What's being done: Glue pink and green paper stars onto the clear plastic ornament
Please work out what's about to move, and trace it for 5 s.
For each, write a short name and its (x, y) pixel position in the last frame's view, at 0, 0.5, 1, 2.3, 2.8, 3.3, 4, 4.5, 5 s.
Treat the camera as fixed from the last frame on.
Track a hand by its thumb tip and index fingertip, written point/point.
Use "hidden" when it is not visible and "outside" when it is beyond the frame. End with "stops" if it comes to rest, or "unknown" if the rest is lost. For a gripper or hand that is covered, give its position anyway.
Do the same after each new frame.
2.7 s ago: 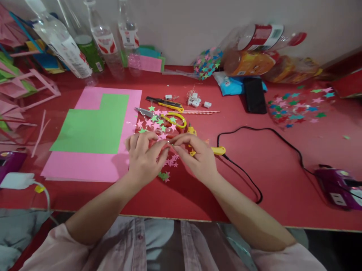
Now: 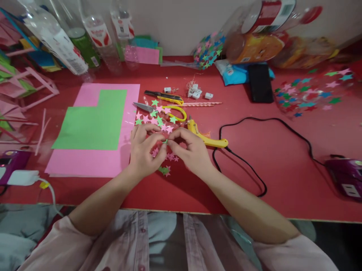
green paper star: (166, 141) (162, 141) (164, 136) (163, 136) (162, 135) (161, 133) (160, 134) (160, 133) (158, 135)
left hand: (163, 142)/(164, 142) (159, 145)/(161, 138) (159, 138)/(160, 137) (161, 137)/(162, 137) (159, 136)/(161, 137) (158, 134)/(159, 133) (159, 134)/(161, 134) (159, 135)/(153, 136) (147, 133)/(146, 134)
right hand: (170, 141)/(170, 144) (166, 139)/(168, 142) (168, 135)/(168, 137) (164, 136)/(167, 137) (163, 133)/(166, 137) (167, 137)/(161, 132) (163, 137)/(158, 134) (171, 136)/(163, 129) (189, 128)/(179, 123)

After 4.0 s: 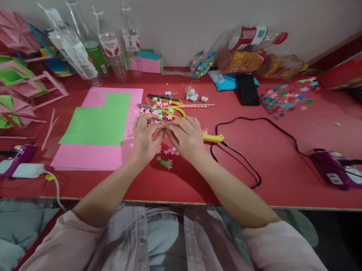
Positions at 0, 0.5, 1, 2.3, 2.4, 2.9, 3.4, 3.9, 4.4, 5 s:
clear plastic ornament with pink and green stars: (158, 117) (159, 116) (161, 117) (156, 118) (155, 118) (159, 120) (159, 120) (156, 121) (155, 115) (154, 108)
green paper star: (165, 127) (165, 125) (164, 126) (162, 129) (162, 128) (162, 129) (162, 129) (156, 130) (155, 118) (157, 119)
left hand: (163, 128)/(164, 128) (163, 128)/(159, 128) (153, 124)/(153, 125) (148, 120)/(150, 120) (146, 119)/(149, 119) (133, 115)/(135, 114) (138, 117)/(144, 120) (144, 129)/(146, 121) (157, 132)/(154, 123) (161, 126)/(153, 118)
right hand: (168, 129)/(162, 128) (175, 127)/(167, 122) (190, 120)/(182, 116) (159, 136)/(161, 122) (161, 136)/(163, 123) (196, 114)/(192, 114) (185, 125)/(178, 125) (169, 131)/(168, 127) (169, 130)/(163, 124) (182, 119)/(175, 120)

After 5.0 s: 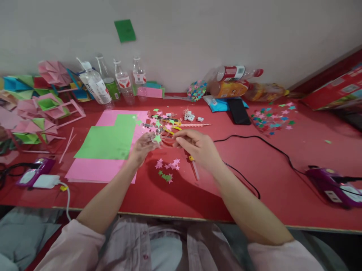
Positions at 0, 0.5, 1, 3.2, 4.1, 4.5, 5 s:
green paper star: (158, 139) (154, 146) (156, 138) hidden (158, 146) (158, 146) (161, 141)
left hand: (161, 144)/(155, 137) (157, 146)/(148, 141) (159, 145)/(149, 140) unknown
right hand: (178, 139)/(173, 139) (185, 147)/(178, 145) (171, 153)/(169, 148) (175, 151)/(171, 153) (175, 152)/(174, 150) (177, 151)/(177, 148) (169, 159)/(165, 158)

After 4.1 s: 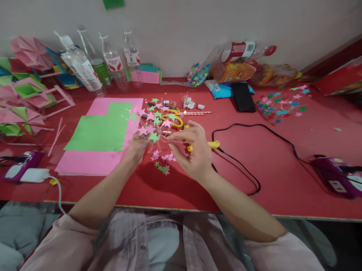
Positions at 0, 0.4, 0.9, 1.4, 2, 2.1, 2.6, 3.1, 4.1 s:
right hand: (171, 142)/(170, 139) (174, 141)/(173, 137) (164, 149)/(160, 149) (167, 149)/(160, 145) (167, 151)/(160, 152) (167, 150)/(160, 149) (167, 149)/(164, 143) (173, 148)/(170, 148) (165, 158)/(159, 156)

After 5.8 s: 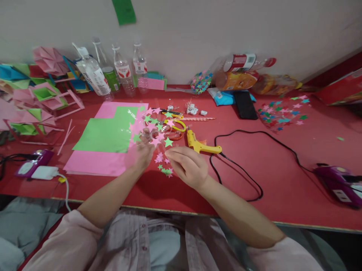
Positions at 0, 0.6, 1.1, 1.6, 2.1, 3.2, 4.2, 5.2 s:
green paper star: (169, 142) (167, 139) (166, 136) (167, 136) (168, 136) (169, 134) (168, 131) hidden
right hand: (170, 157)/(164, 155) (171, 158)/(164, 154) (169, 151)/(165, 148) (173, 150)/(171, 150) (171, 151)/(167, 146) (169, 151)/(166, 142) (169, 149)/(164, 146) (175, 151)/(172, 142)

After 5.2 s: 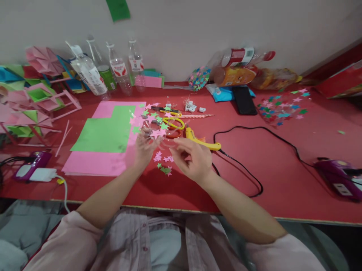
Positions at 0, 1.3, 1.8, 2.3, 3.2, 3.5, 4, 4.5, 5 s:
right hand: (173, 149)/(170, 140) (170, 147)/(168, 146) (169, 149)/(171, 152) (173, 145)/(172, 148) (174, 143)/(170, 135) (174, 143)/(173, 137) (175, 144)/(170, 143) (171, 148)/(167, 146) (171, 148)/(167, 148)

